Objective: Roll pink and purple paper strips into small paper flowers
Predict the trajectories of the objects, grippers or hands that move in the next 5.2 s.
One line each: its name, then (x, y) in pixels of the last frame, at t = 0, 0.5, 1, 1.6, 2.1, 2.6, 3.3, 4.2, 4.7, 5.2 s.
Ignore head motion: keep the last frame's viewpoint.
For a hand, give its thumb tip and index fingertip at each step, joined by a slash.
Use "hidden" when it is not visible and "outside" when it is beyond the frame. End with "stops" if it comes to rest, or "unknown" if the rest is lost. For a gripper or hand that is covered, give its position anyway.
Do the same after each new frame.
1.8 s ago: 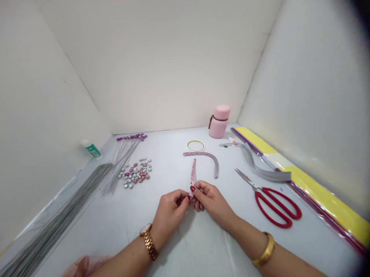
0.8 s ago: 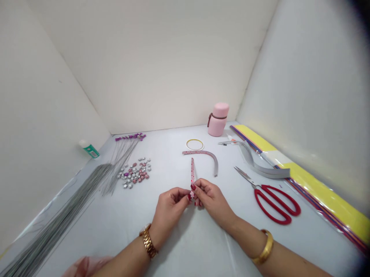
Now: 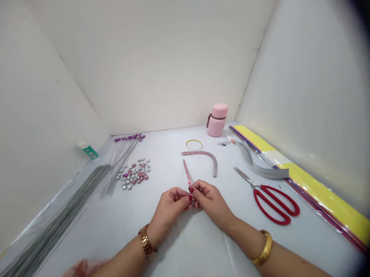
pink patterned paper strip: (190, 182) (189, 181) (186, 185) (187, 186) (186, 187) (187, 189) (187, 194) (187, 199) stops
left hand: (194, 197)/(192, 200) (194, 195)/(193, 198) (190, 193)/(190, 194) (186, 192)/(189, 192) (186, 192)/(189, 192) (188, 198)/(190, 199) (186, 189)/(187, 193) (186, 190)/(187, 195) (184, 190)/(184, 191) (187, 190)/(188, 190)
right hand: (191, 187)/(192, 195) (194, 186)/(191, 190) (192, 191)/(186, 195) (189, 196)/(184, 199) (188, 195)/(187, 198) (194, 193)/(188, 194) (188, 194)/(189, 203) (188, 195)/(189, 202) (190, 192)/(186, 201) (189, 192)/(188, 202)

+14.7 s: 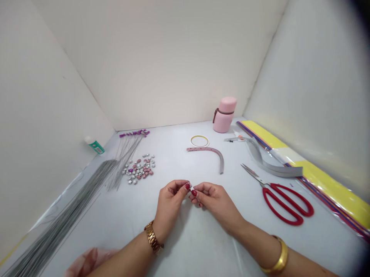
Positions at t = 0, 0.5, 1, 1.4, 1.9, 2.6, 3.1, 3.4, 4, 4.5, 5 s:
left hand: (189, 185)/(190, 185) (188, 188)/(191, 187) (191, 187)/(194, 185) (189, 187)/(192, 187) (188, 183)/(191, 184) (195, 187)/(195, 191) (191, 185)/(193, 189) (191, 186)/(193, 189) (193, 188)/(193, 191) (192, 188)/(193, 186) (195, 188)/(198, 186)
right hand: (194, 191)/(190, 193) (194, 193)/(191, 196) (194, 188)/(188, 190) (193, 190)/(193, 196) (193, 191)/(188, 192) (196, 187)/(196, 185) (195, 189)/(196, 190) (195, 190)/(199, 189) (196, 193)/(196, 183) (195, 193)/(198, 188) (196, 193)/(197, 190)

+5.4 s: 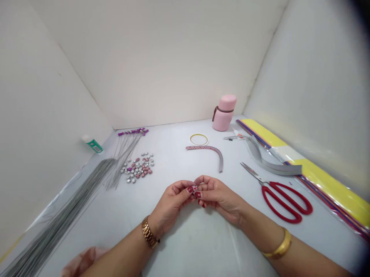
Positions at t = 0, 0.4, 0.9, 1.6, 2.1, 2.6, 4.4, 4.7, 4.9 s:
right hand: (195, 194)/(196, 185) (196, 190)/(197, 183) (194, 187)/(197, 184) (193, 185)/(196, 192) (193, 185)/(196, 190) (195, 183)/(196, 191) (195, 183)/(192, 201) (191, 192)/(193, 200) (193, 195)/(191, 196)

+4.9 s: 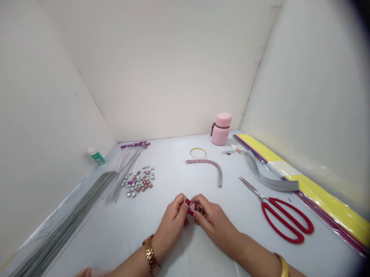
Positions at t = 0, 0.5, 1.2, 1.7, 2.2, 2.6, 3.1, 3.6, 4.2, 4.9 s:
pink patterned paper strip: (192, 206) (193, 201) (194, 203) (197, 199) (192, 204) (193, 202) (193, 203) (194, 204) stops
left hand: (190, 200)/(191, 212) (190, 197)/(192, 207) (192, 193)/(191, 201) (194, 204)/(200, 206) (189, 200)/(192, 198) (191, 201)/(194, 194) (191, 200)/(195, 199) (192, 199)/(196, 202) (192, 204)/(190, 208) (191, 202)/(191, 207)
right hand: (193, 210)/(192, 212) (193, 204)/(193, 203) (196, 200)/(195, 210) (199, 194)/(198, 206) (192, 203)/(194, 210) (193, 204)/(195, 210) (194, 202)/(195, 210) (195, 198)/(196, 211) (194, 202)/(195, 213) (192, 207)/(195, 212)

